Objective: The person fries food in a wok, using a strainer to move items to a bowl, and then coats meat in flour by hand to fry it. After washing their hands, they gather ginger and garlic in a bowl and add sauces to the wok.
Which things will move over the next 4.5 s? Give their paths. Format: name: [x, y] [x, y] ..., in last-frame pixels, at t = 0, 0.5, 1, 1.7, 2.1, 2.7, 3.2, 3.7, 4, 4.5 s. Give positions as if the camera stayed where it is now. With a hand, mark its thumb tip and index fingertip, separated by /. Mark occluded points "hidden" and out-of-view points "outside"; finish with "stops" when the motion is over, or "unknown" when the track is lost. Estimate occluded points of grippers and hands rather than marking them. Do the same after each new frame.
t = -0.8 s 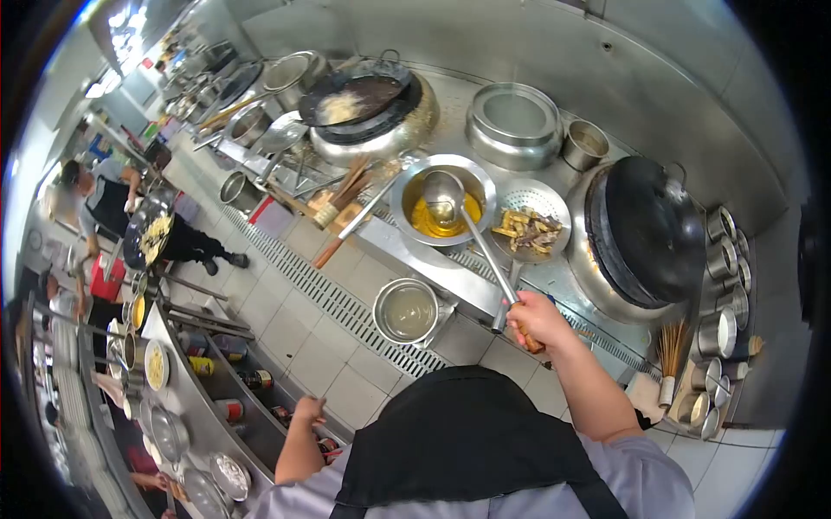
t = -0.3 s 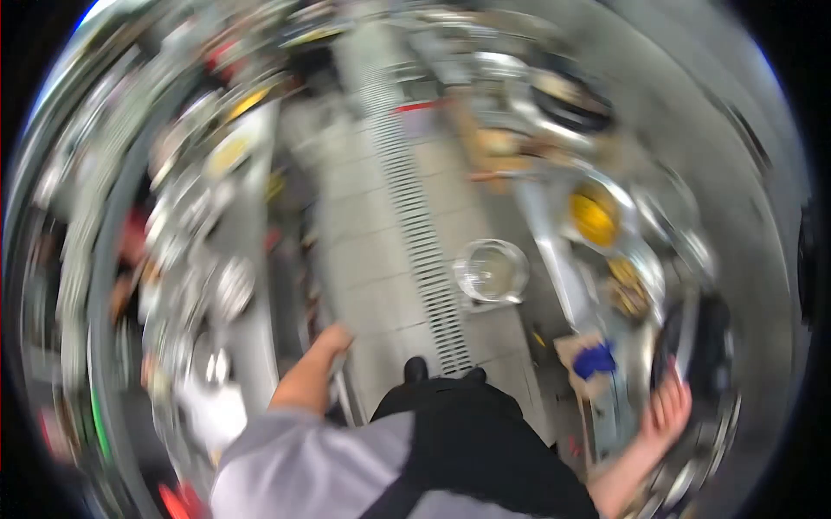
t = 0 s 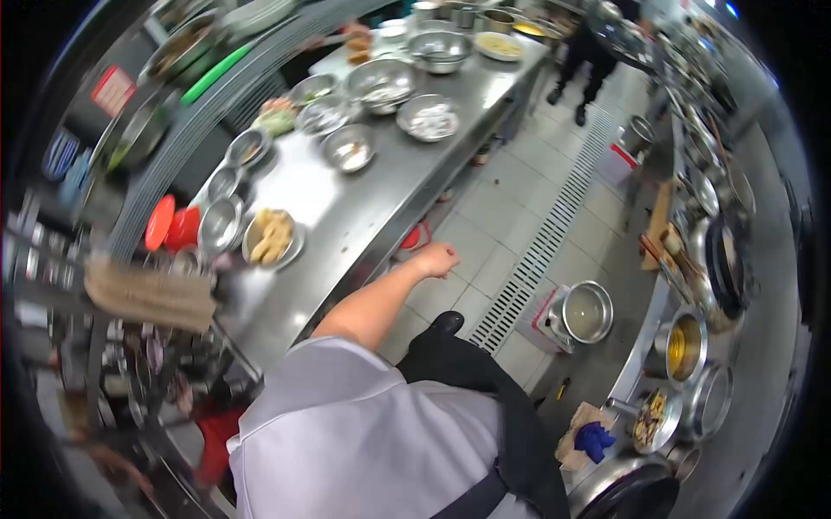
steel bowl of ginger slices: [270, 237] [270, 237] [268, 237] [248, 315] [244, 318] [244, 318] [244, 318] [244, 318] [241, 319] [222, 357]
brown towel: [151, 293] [151, 293] [151, 293] [151, 293] [143, 280] [154, 317] [151, 311] [158, 305] [140, 287] [140, 287]
left hand: [457, 261]/[450, 266] [255, 265]/[257, 269] [251, 249]/[253, 257] [234, 330]/[237, 338] [145, 304]/[132, 299] [149, 365]/[150, 341] [172, 370]/[172, 349] [187, 386]/[181, 371] [161, 338]/[159, 329] [181, 317]/[184, 310]
right hand: [617, 512]/[619, 500] [609, 484]/[616, 477] [610, 480]/[623, 473] [384, 354]/[384, 331] [173, 344]/[166, 309] [145, 338]/[145, 313] [175, 360]/[167, 334] [276, 354]/[283, 346] [269, 328]/[276, 330] [252, 359]/[253, 357]

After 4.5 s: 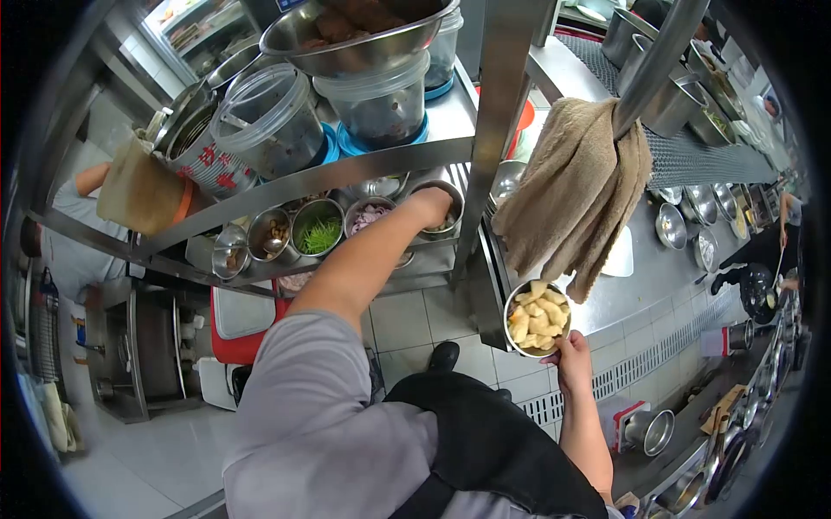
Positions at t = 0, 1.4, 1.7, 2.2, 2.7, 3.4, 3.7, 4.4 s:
steel bowl of ginger slices: [536, 318] [439, 302] [436, 309] [427, 298] [426, 296] [430, 287] [466, 297] [625, 461]
left hand: [441, 212]/[446, 207] [269, 237]/[269, 236] [294, 230]/[293, 229] [290, 229]/[291, 227] [294, 229]/[295, 226] [396, 281]/[405, 265] [412, 247]/[418, 227] [577, 364]/[571, 358]
right hand: [558, 338]/[555, 336] [476, 316]/[475, 315] [474, 319]/[472, 318] [466, 309]/[464, 308] [463, 307]/[462, 307] [464, 299]/[466, 300] [497, 314]/[498, 315] [607, 475]/[606, 472]

